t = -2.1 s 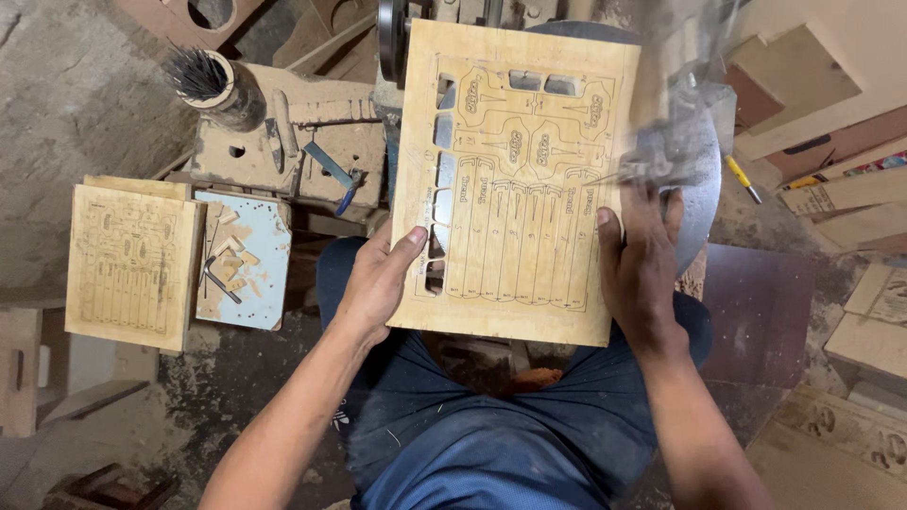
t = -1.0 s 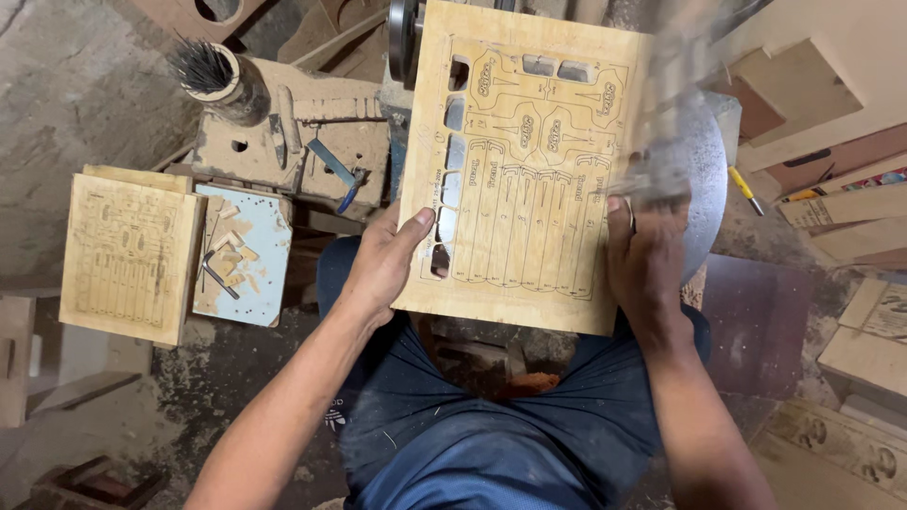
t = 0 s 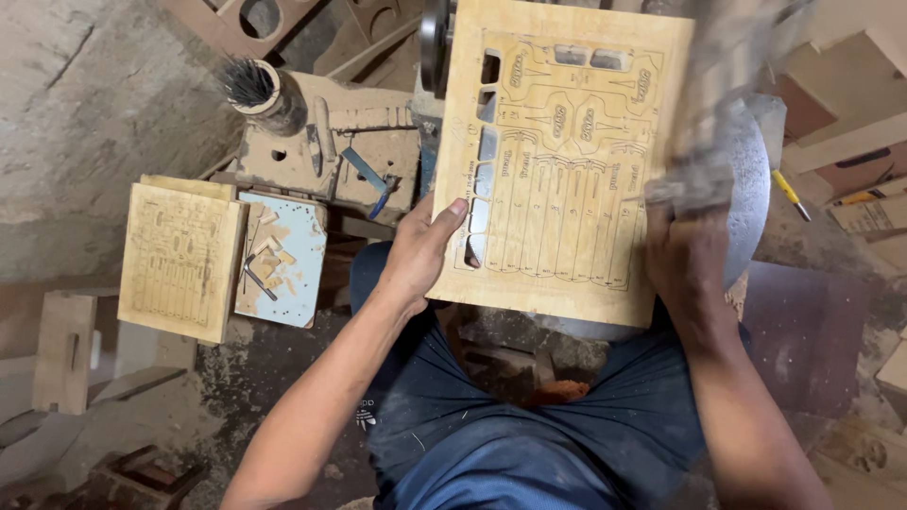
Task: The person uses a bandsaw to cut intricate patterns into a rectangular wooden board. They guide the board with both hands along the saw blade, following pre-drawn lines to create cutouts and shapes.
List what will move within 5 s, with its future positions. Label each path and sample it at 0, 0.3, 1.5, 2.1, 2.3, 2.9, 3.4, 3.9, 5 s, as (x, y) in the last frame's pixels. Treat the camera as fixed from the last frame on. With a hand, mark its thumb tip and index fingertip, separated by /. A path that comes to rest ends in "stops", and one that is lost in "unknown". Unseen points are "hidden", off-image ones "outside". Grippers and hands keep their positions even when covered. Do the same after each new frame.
patterned rectangular wooden board: (556, 160) (559, 158) (562, 140) (561, 132) (561, 130) (563, 120) (564, 113) (563, 105) (563, 98)
left hand: (462, 202)/(471, 189) (463, 200)/(471, 180) (467, 182)/(477, 169) (466, 173)/(477, 163) (466, 171)/(477, 157) (470, 161)/(480, 148) (472, 153)/(483, 140) (472, 148)/(483, 140) (474, 138)/(484, 129)
right hand: (660, 195)/(662, 178) (641, 244)/(651, 238) (643, 242)/(657, 213) (649, 234)/(655, 223) (647, 230)/(652, 229) (652, 218)/(657, 208) (655, 217)/(656, 209) (654, 209)/(658, 191) (659, 202)/(666, 175)

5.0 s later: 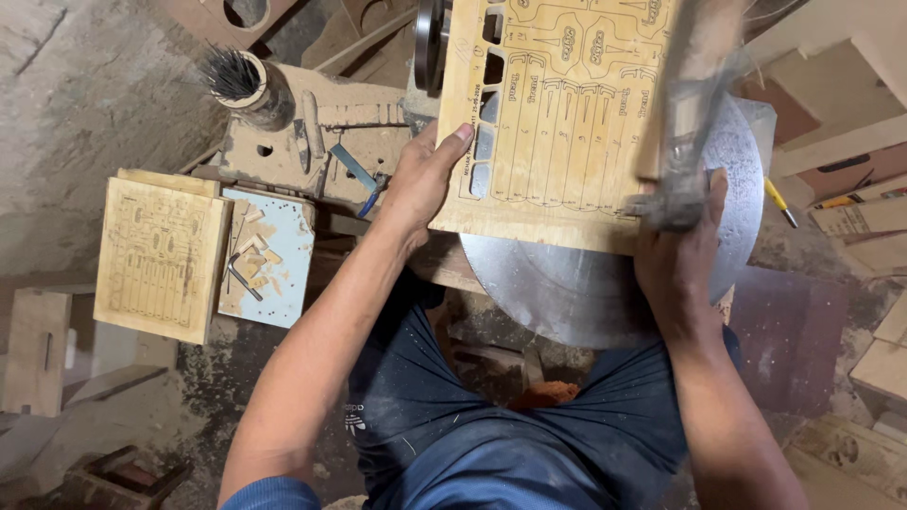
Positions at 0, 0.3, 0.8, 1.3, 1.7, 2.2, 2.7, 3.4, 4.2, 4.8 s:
patterned rectangular wooden board: (560, 88) (560, 84) (552, 86) (495, 132) (487, 207) (497, 256) (502, 265) (503, 265) (552, 297) (608, 308)
left hand: (468, 129)/(479, 119) (465, 129)/(477, 119) (471, 112)/(425, 50) (629, 177)/(644, 125) (618, 184)/(600, 129) (605, 196)/(626, 147) (603, 193)/(621, 140) (600, 187)/(615, 135) (612, 197)/(635, 160) (614, 197)/(623, 141)
right hand: (656, 194)/(663, 167) (655, 199)/(665, 174) (626, 224)/(657, 186) (628, 223)/(658, 184) (625, 239)/(655, 200) (625, 306)/(650, 264) (645, 313)/(657, 278) (649, 304)/(657, 269) (739, 303)/(782, 274) (621, 436)/(610, 408)

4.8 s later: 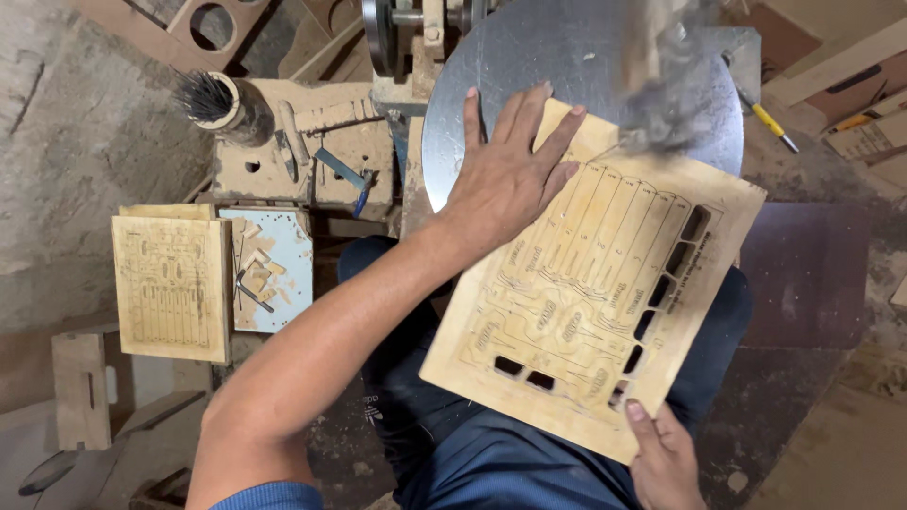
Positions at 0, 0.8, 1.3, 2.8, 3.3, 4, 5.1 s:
patterned rectangular wooden board: (595, 279) (629, 262) (629, 260) (618, 251) (623, 249) (622, 246) (613, 237)
left hand: (574, 167)/(574, 108) (563, 178)/(541, 116) (557, 175)/(537, 117) (553, 166)/(535, 104) (554, 163)/(537, 102) (555, 155)/(536, 94) (553, 143)/(534, 79)
right hand: (632, 405)/(621, 378) (714, 345)/(753, 309) (714, 341)/(750, 305) (705, 343)/(748, 308) (712, 338)/(754, 303) (709, 331)/(751, 296) (706, 326)/(748, 290)

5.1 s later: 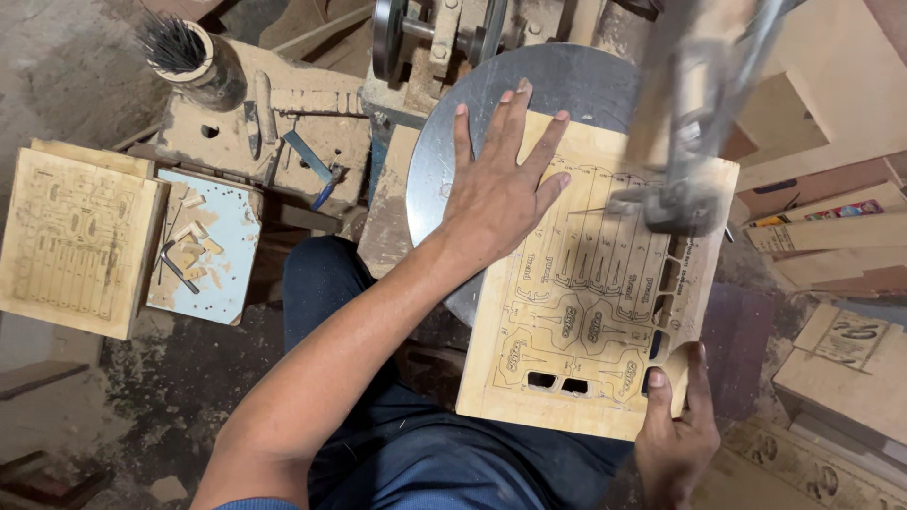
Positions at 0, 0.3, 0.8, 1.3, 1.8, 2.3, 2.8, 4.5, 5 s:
patterned rectangular wooden board: (597, 276) (598, 272) (607, 273) (607, 269) (609, 261) (613, 271) (626, 248) (632, 218) (648, 201)
narrow wooden strip: hidden hidden hidden hidden hidden hidden hidden (189, 327) (253, 284)
left hand: (567, 177)/(560, 114) (567, 179)/(564, 115) (563, 195)/(559, 133) (566, 192)/(564, 128) (566, 185)/(566, 123) (575, 190)/(541, 92) (534, 186)/(521, 131) (231, 249)/(190, 233) (540, 314)/(598, 196)
right hand: (658, 374)/(697, 347) (661, 373)/(700, 345) (670, 362)/(711, 336) (681, 366)/(707, 337) (690, 245)/(688, 232) (712, 349)/(698, 324) (685, 351)/(670, 328) (721, 280)/(692, 271) (706, 247)/(681, 235)

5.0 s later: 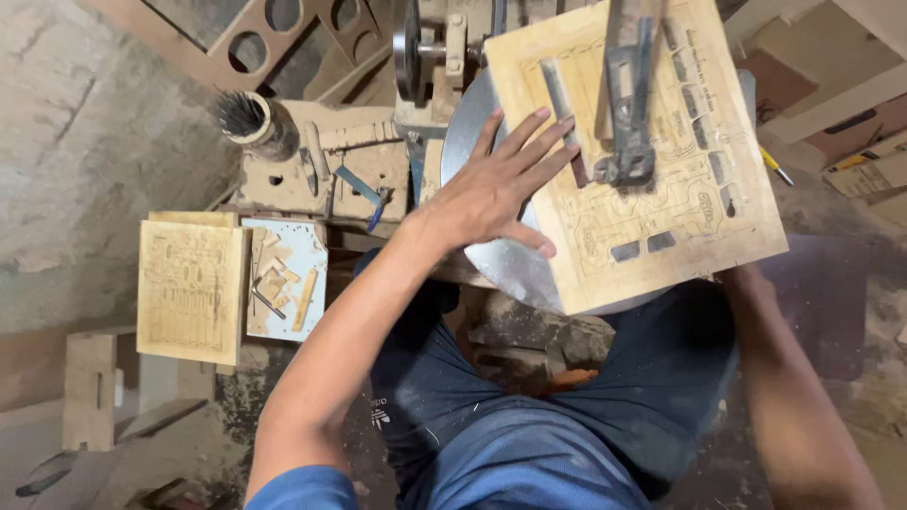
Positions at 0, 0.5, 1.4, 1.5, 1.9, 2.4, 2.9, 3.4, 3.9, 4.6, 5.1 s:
patterned rectangular wooden board: (638, 142) (630, 135) (635, 141) (634, 142) (633, 139) (631, 134) (620, 111) (597, 107) (574, 104) (538, 117) (538, 115)
left hand: (543, 268)/(574, 145) (558, 265)/(566, 143) (557, 248)/(583, 148) (557, 248)/(582, 149) (558, 249)/(580, 149) (563, 245)/(578, 147) (578, 247)/(571, 147) (559, 220)/(568, 154) (552, 221)/(556, 162) (565, 222)/(549, 166) (565, 218)/(548, 163)
right hand: (721, 176)/(695, 173) (717, 286)/(756, 258) (578, 293)/(611, 244) (580, 291)/(611, 244) (581, 292)/(612, 244) (586, 290)/(617, 244) (616, 272)/(653, 235) (659, 249)/(687, 219) (683, 225)/(706, 201) (689, 171)/(700, 155) (689, 170)/(692, 163)

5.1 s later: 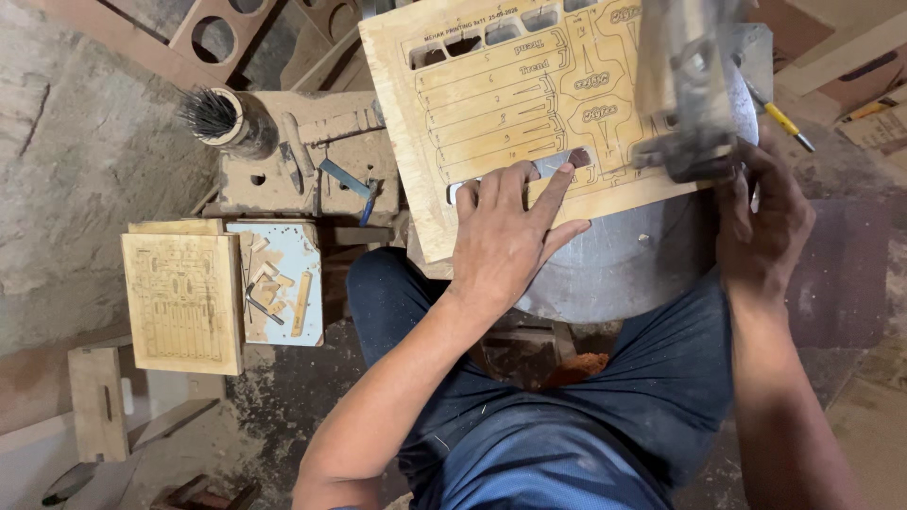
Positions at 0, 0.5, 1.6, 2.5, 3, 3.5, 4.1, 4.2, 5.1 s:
patterned rectangular wooden board: (550, 108) (533, 119) (503, 181) (499, 186) (492, 180) (495, 183) (493, 171) (493, 174) (493, 164)
left hand: (583, 229)/(563, 168) (580, 225)/(559, 169) (411, 221)/(417, 203) (412, 252)/(422, 226) (412, 244)/(425, 222) (411, 242)/(425, 220) (409, 232)/(424, 211) (410, 232)/(423, 211) (407, 219)/(424, 200)
right hand: (728, 164)/(731, 153) (582, 213)/(648, 153) (614, 207)/(635, 174) (601, 208)/(615, 164) (605, 198)/(611, 164) (606, 212)/(614, 175) (611, 187)/(617, 155) (606, 189)/(615, 144) (612, 177)/(611, 150)

